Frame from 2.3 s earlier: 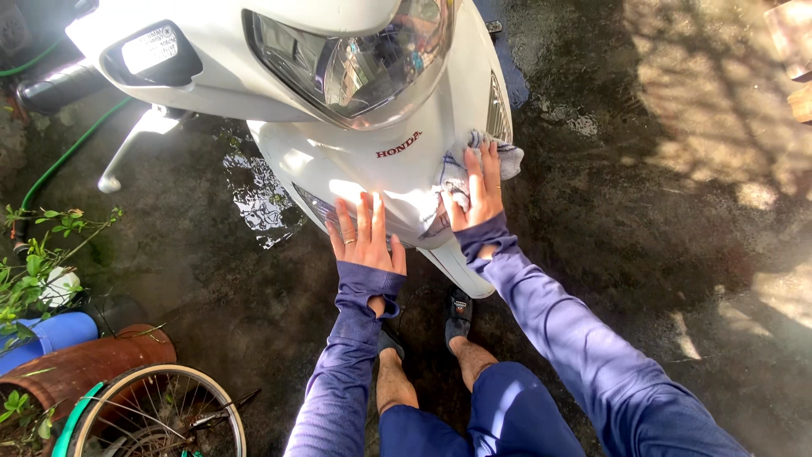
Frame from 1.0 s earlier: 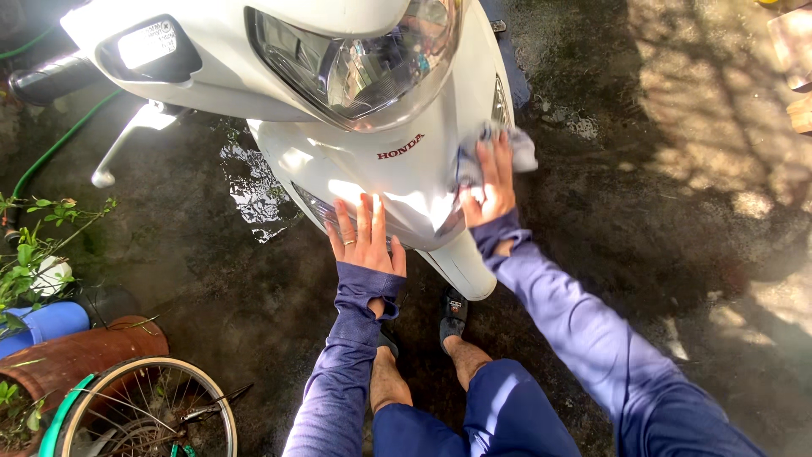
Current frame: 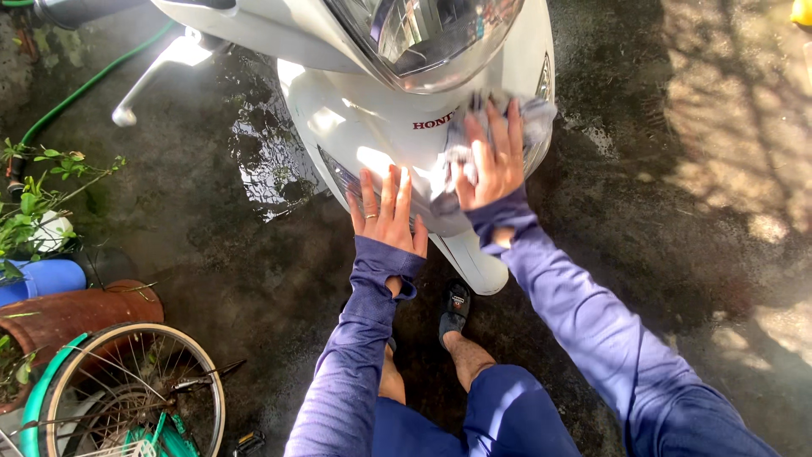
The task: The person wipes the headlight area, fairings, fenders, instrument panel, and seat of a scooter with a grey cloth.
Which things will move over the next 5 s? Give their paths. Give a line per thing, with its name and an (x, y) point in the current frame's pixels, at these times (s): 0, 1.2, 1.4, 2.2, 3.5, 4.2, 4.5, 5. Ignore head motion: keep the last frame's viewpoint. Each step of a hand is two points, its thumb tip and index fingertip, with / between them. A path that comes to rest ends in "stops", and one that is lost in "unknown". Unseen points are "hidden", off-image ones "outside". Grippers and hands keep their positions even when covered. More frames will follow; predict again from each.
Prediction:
grey cloth with blue stripes: (492, 140) (390, 138) (387, 176) (381, 180) (412, 216) (460, 177) (455, 222) (458, 197)
left hand: (416, 219)/(407, 171) (362, 235)/(344, 188) (357, 240)/(338, 193) (334, 242)/(311, 200) (353, 256)/(333, 208) (390, 243)/(373, 199) stops
right hand: (454, 159)/(465, 114) (339, 155)/(327, 122) (355, 200)/(350, 165) (360, 214)/(323, 189) (393, 238)/(376, 225) (447, 188)/(463, 151) (441, 238)/(443, 216) (443, 215)/(461, 184)

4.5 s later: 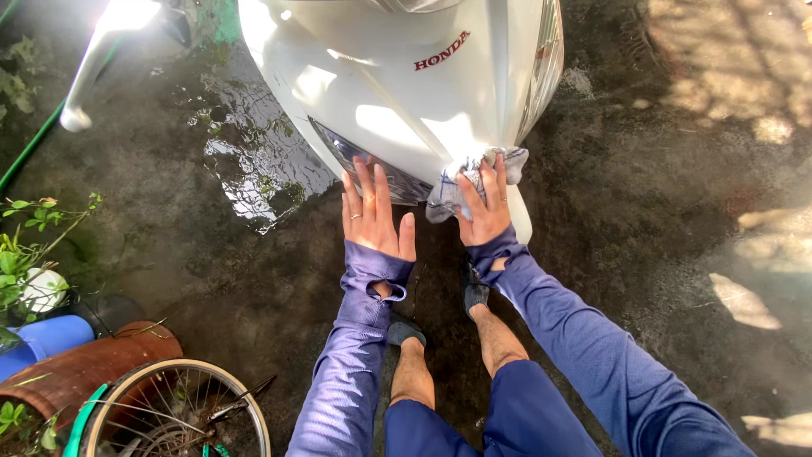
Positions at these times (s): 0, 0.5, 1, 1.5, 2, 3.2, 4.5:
grey cloth with blue stripes: (473, 178) (475, 146) (491, 113) (519, 63) (538, 71) (550, 89) (523, 136)
left hand: (413, 214)/(379, 168) (412, 212)/(377, 169) (411, 214)/(376, 170) (436, 182)/(409, 136) stops
right hand: (459, 200)/(459, 173) (460, 171)/(476, 129) (501, 116)/(510, 61) (519, 77)/(544, 8) (535, 75)/(551, 31) (558, 84)/(578, 40) (534, 125)/(562, 95)

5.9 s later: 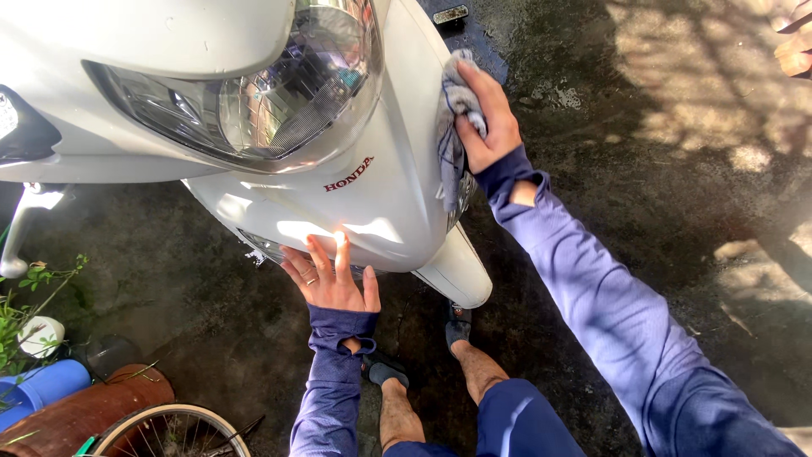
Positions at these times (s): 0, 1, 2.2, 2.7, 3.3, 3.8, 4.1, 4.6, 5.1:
grey cloth with blue stripes: (457, 117) (445, 213) (372, 245) (362, 249) (328, 268) (364, 286) (442, 305) (493, 284) (492, 282)
left hand: (368, 268)/(343, 234) (366, 265)/(343, 231) (336, 285)/(299, 246) (325, 301)/(288, 261) (302, 325)/(259, 293) (341, 336)/(305, 299) (420, 345)/(399, 301) (470, 327)/(441, 295) (471, 310)/(440, 284)
right hand: (457, 115)/(461, 66) (435, 230)/(430, 199) (352, 274)/(332, 253) (352, 278)/(316, 267) (315, 304)/(294, 298) (350, 321)/(336, 301) (461, 316)/(452, 294) (507, 297)/(510, 277) (492, 296)/(490, 278)

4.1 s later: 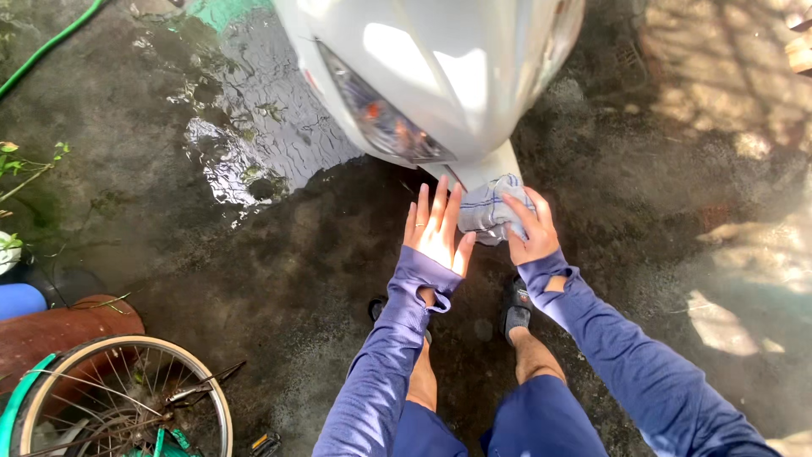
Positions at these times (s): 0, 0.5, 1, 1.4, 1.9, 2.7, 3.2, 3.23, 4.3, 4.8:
grey cloth with blue stripes: (492, 208) (554, 184) (537, 200) (506, 171) (519, 204) (507, 180) (518, 205) (516, 200) (522, 199) (517, 167)
left hand: (476, 236)/(458, 186) (524, 229)/(498, 191) (515, 223)/(491, 188) (504, 213)/(476, 176) (509, 212)/(484, 174) (500, 215)/(478, 175) (505, 219)/(485, 180) stops
right hand: (511, 222)/(506, 195) (566, 199)/(574, 176) (534, 216)/(536, 194) (507, 168)/(502, 140) (507, 217)/(508, 193) (502, 187)/(493, 163) (508, 214)/(508, 191) (509, 207)/(509, 182) (521, 203)/(519, 179) (518, 162)/(515, 132)

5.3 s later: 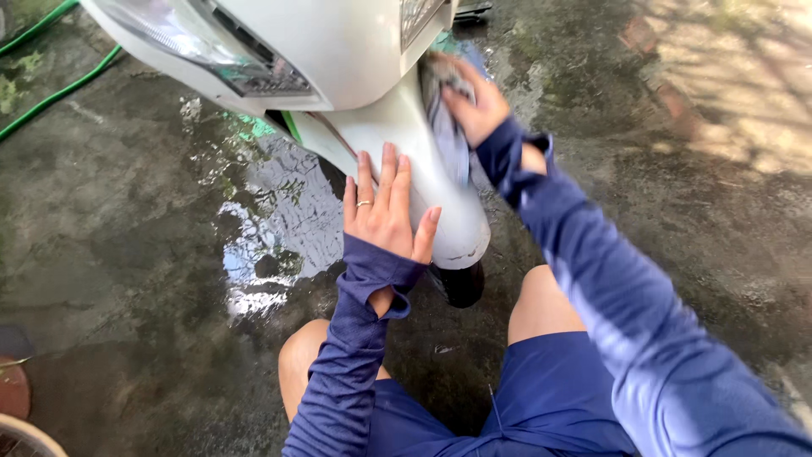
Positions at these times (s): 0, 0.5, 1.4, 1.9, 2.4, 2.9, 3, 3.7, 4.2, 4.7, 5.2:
grey cloth with blue stripes: (447, 108) (442, 134) (444, 180) (447, 211) (454, 228) (430, 195) (446, 215) (445, 209) (433, 206) (386, 165) (356, 160)
left hand: (440, 209)/(403, 156) (430, 205)/(403, 154) (479, 206)/(458, 168) (451, 235)/(451, 197) (481, 250)/(450, 218) (463, 213)/(423, 174) (482, 241)/(443, 201) (473, 229)/(439, 190) (456, 227)/(419, 192) (388, 187)/(353, 147) (350, 180)/(323, 135)
right hand: (433, 87)/(439, 48) (435, 134)/(428, 86) (489, 239)/(475, 180) (544, 224)/(531, 195) (507, 202)/(471, 169) (509, 201)/(472, 163) (507, 201)/(471, 163) (508, 199)/(476, 163) (499, 203)/(475, 164) (489, 202)/(470, 161) (481, 208)/(470, 161)

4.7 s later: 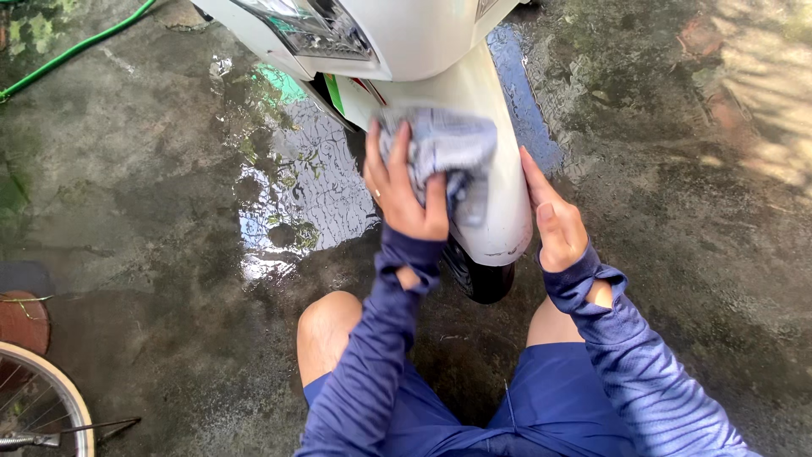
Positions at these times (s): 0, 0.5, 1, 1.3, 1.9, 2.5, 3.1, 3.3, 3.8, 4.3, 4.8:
grey cloth with blue stripes: (438, 150) (403, 141) (470, 148) (480, 141) (500, 153) (484, 165) (427, 141) (452, 179) (453, 162) (472, 148) (487, 152)
left hand: (436, 174)/(404, 126) (393, 161)/(372, 110) (464, 169)/(459, 113) (501, 147)/(498, 98) (492, 165)/(502, 124) (471, 189)/(491, 145) (412, 154)/(408, 105) (441, 198)/(437, 152) (437, 181)/(439, 133) (459, 165)/(470, 116) (483, 173)/(503, 130)
right hand: (546, 203)/(525, 155) (536, 208)/(525, 155) (542, 207)/(528, 155) (544, 208)/(527, 163) (590, 191)/(522, 163) (580, 193)/(524, 156) (573, 195)/(523, 158) (570, 197)/(525, 155) (570, 195)/(524, 154) stops

